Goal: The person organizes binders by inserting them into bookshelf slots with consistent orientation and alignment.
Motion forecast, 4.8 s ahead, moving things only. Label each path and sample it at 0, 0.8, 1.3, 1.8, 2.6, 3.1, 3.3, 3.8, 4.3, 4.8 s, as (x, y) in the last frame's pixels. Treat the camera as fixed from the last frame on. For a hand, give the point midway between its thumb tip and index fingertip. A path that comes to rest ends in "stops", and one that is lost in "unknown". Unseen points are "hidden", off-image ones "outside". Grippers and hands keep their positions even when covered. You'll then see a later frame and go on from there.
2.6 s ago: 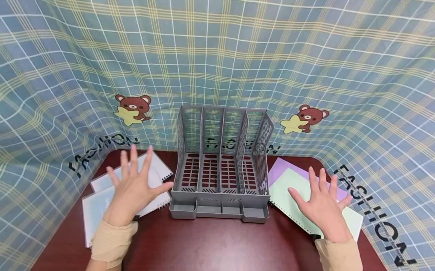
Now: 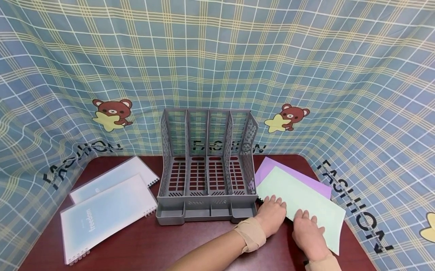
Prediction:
light green ring binder notebook: (299, 202) (300, 201) (308, 199) (310, 185) (323, 165) (325, 143) (320, 130) (286, 125) (266, 132) (256, 137)
left hand: (283, 210) (288, 208) (297, 195) (265, 160) (176, 138) (156, 143) (155, 142) (159, 141) (165, 146) (163, 149)
right hand: (301, 221) (300, 215) (308, 210) (323, 201) (330, 196) (320, 179) (309, 170) (283, 160) (268, 159) (258, 163)

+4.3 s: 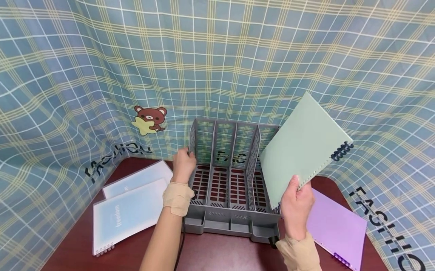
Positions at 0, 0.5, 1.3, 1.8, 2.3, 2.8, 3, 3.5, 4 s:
light green ring binder notebook: (304, 148) (291, 152) (278, 159) (275, 163) (280, 165) (284, 165) (285, 166) stops
left hand: (193, 153) (191, 156) (190, 156) (190, 156) (190, 156) (191, 149) (192, 143) (249, 146) (318, 176)
right hand: (297, 176) (285, 179) (272, 183) (269, 189) (275, 194) (275, 193) (280, 192) (317, 193) (344, 210)

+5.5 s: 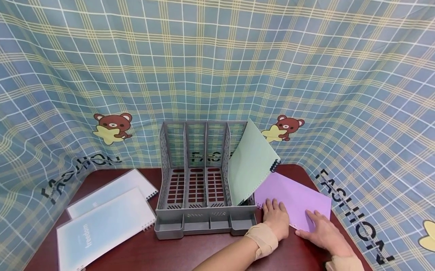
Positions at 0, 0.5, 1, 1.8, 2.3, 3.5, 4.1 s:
purple ring binder notebook: (294, 199) (294, 199) (293, 199) (292, 198) (291, 196) (304, 194) (314, 176)
left hand: (284, 217) (283, 217) (284, 217) (284, 214) (284, 211) (302, 203) (264, 169)
right hand: (303, 222) (303, 222) (303, 224) (298, 225) (292, 215) (305, 205) (332, 195)

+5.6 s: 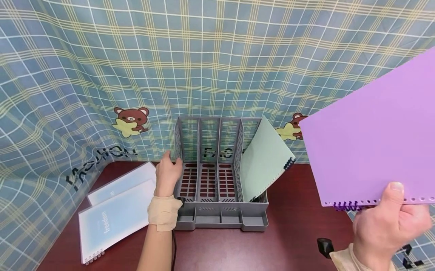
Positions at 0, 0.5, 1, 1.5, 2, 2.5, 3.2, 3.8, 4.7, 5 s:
purple ring binder notebook: (387, 135) (368, 125) (315, 130) (281, 143) (267, 151) (265, 155) (262, 158) (264, 159) stops
left hand: (173, 154) (179, 157) (179, 158) (179, 158) (180, 158) (179, 158) (179, 158) (180, 156) (161, 157) (150, 173)
right hand: (390, 179) (340, 176) (301, 170) (275, 172) (264, 177) (260, 178) (257, 191) (257, 189) (256, 165) (219, 164)

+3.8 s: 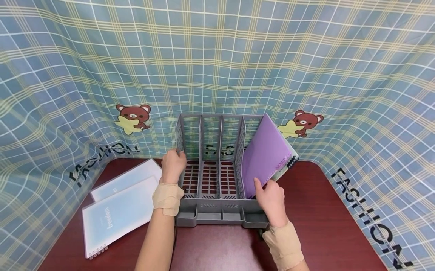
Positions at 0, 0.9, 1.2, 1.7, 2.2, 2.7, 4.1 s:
left hand: (181, 154) (163, 154) (152, 170) (133, 201) (119, 222) (116, 230) (112, 230)
right hand: (259, 186) (257, 163) (220, 162) (158, 198) (139, 216) (141, 218) (143, 222)

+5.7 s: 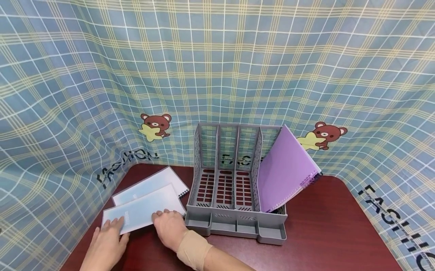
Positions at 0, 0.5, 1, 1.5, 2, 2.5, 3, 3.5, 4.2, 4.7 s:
translucent blue notebook with white rings: (143, 209) (143, 207) (142, 201) (137, 189) (135, 181) (141, 170) (149, 159) (177, 148) (203, 142) (225, 137)
left hand: (124, 227) (113, 216) (102, 213) (110, 212) (116, 210) (123, 208) (127, 205) (142, 192) (156, 186) (162, 182)
right hand: (159, 225) (160, 220) (161, 213) (158, 199) (158, 191) (160, 184) (167, 177) (189, 173) (210, 171) (228, 167)

